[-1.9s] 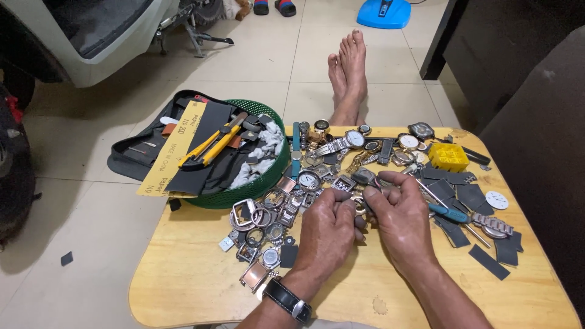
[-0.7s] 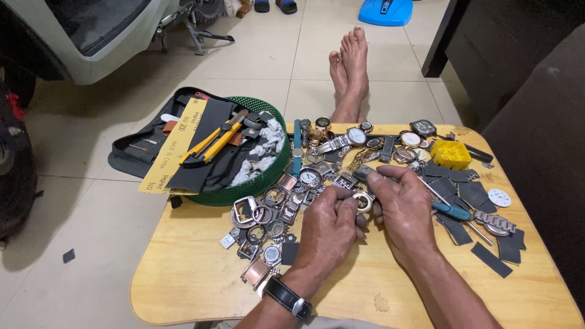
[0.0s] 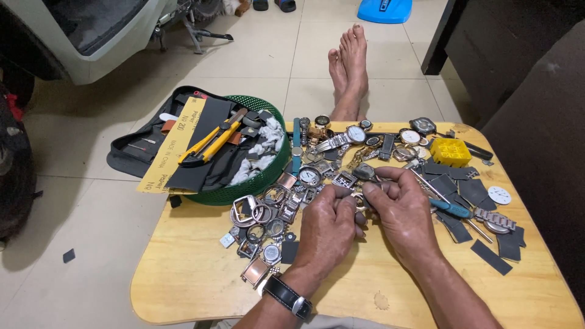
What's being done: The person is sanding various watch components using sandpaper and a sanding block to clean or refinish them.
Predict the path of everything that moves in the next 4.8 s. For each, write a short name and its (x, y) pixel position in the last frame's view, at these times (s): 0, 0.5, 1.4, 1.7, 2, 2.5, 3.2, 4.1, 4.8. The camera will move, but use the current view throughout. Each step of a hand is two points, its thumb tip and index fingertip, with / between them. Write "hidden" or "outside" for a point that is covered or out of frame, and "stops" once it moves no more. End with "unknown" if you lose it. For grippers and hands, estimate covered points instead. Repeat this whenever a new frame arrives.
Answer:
right hand: (368, 191)/(375, 171) (371, 180)/(377, 171) (373, 180)/(374, 170) (371, 182)/(374, 173) (373, 184)/(376, 174) (363, 192)/(374, 175) (355, 192)/(366, 177) (369, 174)/(378, 169) (366, 192)/(366, 179)

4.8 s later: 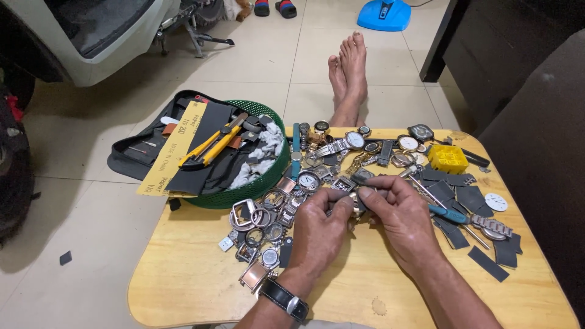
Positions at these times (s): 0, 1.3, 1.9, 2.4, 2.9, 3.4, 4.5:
small folded dark sandpaper piece: (363, 191) (367, 200) (362, 201) (359, 194) (359, 195) (369, 186) (379, 185)
left hand: (349, 205)/(351, 201) (357, 212)/(347, 184) (351, 207)/(354, 196) (345, 201)/(350, 192) (347, 201)/(350, 189) (351, 205)/(353, 192) (359, 215)/(360, 200)
right hand: (365, 195)/(365, 183) (369, 198)/(364, 177) (359, 200)/(365, 182) (355, 196)/(367, 177) (358, 200)/(368, 175) (367, 190)/(375, 173) (371, 192)/(380, 174)

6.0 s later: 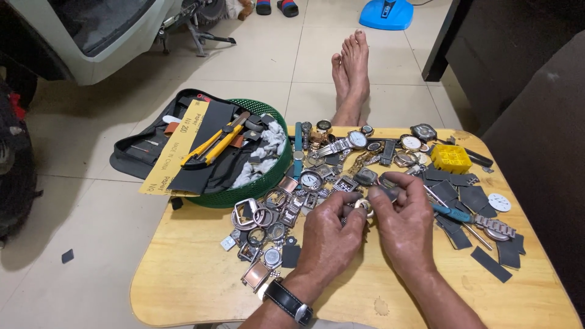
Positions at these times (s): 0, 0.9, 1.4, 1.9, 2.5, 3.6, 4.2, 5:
small folded dark sandpaper piece: (387, 192) (384, 194) (377, 193) (375, 200) (370, 194) (368, 191) (361, 198) (372, 191)
left hand: (360, 215)/(362, 200) (359, 211)/(361, 199) (360, 216)/(366, 204) (360, 210)/(359, 192) (360, 206)/(363, 220) (367, 208)/(367, 226) (357, 213)/(362, 214) (366, 222)/(373, 214)
right hand: (372, 196)/(387, 176) (374, 200)/(381, 179) (376, 197)/(377, 186) (377, 196)/(379, 188) (375, 198)/(379, 187) (371, 193)/(373, 179) (362, 203)/(368, 181) (371, 194)/(380, 180)

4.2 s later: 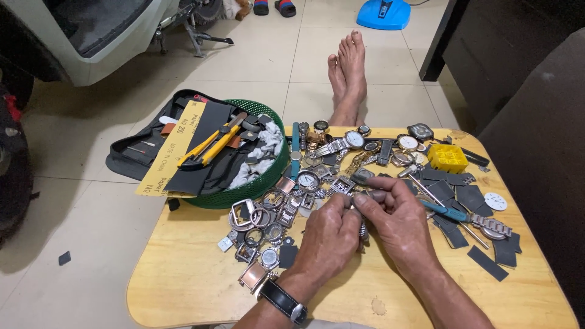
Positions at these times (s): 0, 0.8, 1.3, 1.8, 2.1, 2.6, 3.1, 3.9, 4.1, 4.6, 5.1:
round gold-rimmed watch case with metal band: (358, 214) (362, 214) (360, 216) (360, 217) (353, 212) (351, 213) stops
small folded dark sandpaper piece: (358, 198) (369, 192) (366, 194) (368, 193) (360, 201) (358, 197) (357, 201) (356, 199) (359, 199) (357, 200) (354, 199)
left hand: (355, 213)/(360, 215) (364, 223)/(370, 215) (362, 226)/(368, 212) (361, 227)/(367, 217) (358, 223)/(368, 212) (354, 216)/(367, 209) stops
right hand: (360, 204)/(365, 181) (368, 195)/(377, 181) (365, 197)/(374, 177) (367, 194)/(376, 182) (359, 200)/(362, 189) (354, 193)/(362, 180) (358, 195)/(366, 187) (358, 188)/(363, 187) (357, 188)/(368, 189) (355, 188)/(363, 186) (350, 193)/(362, 182)

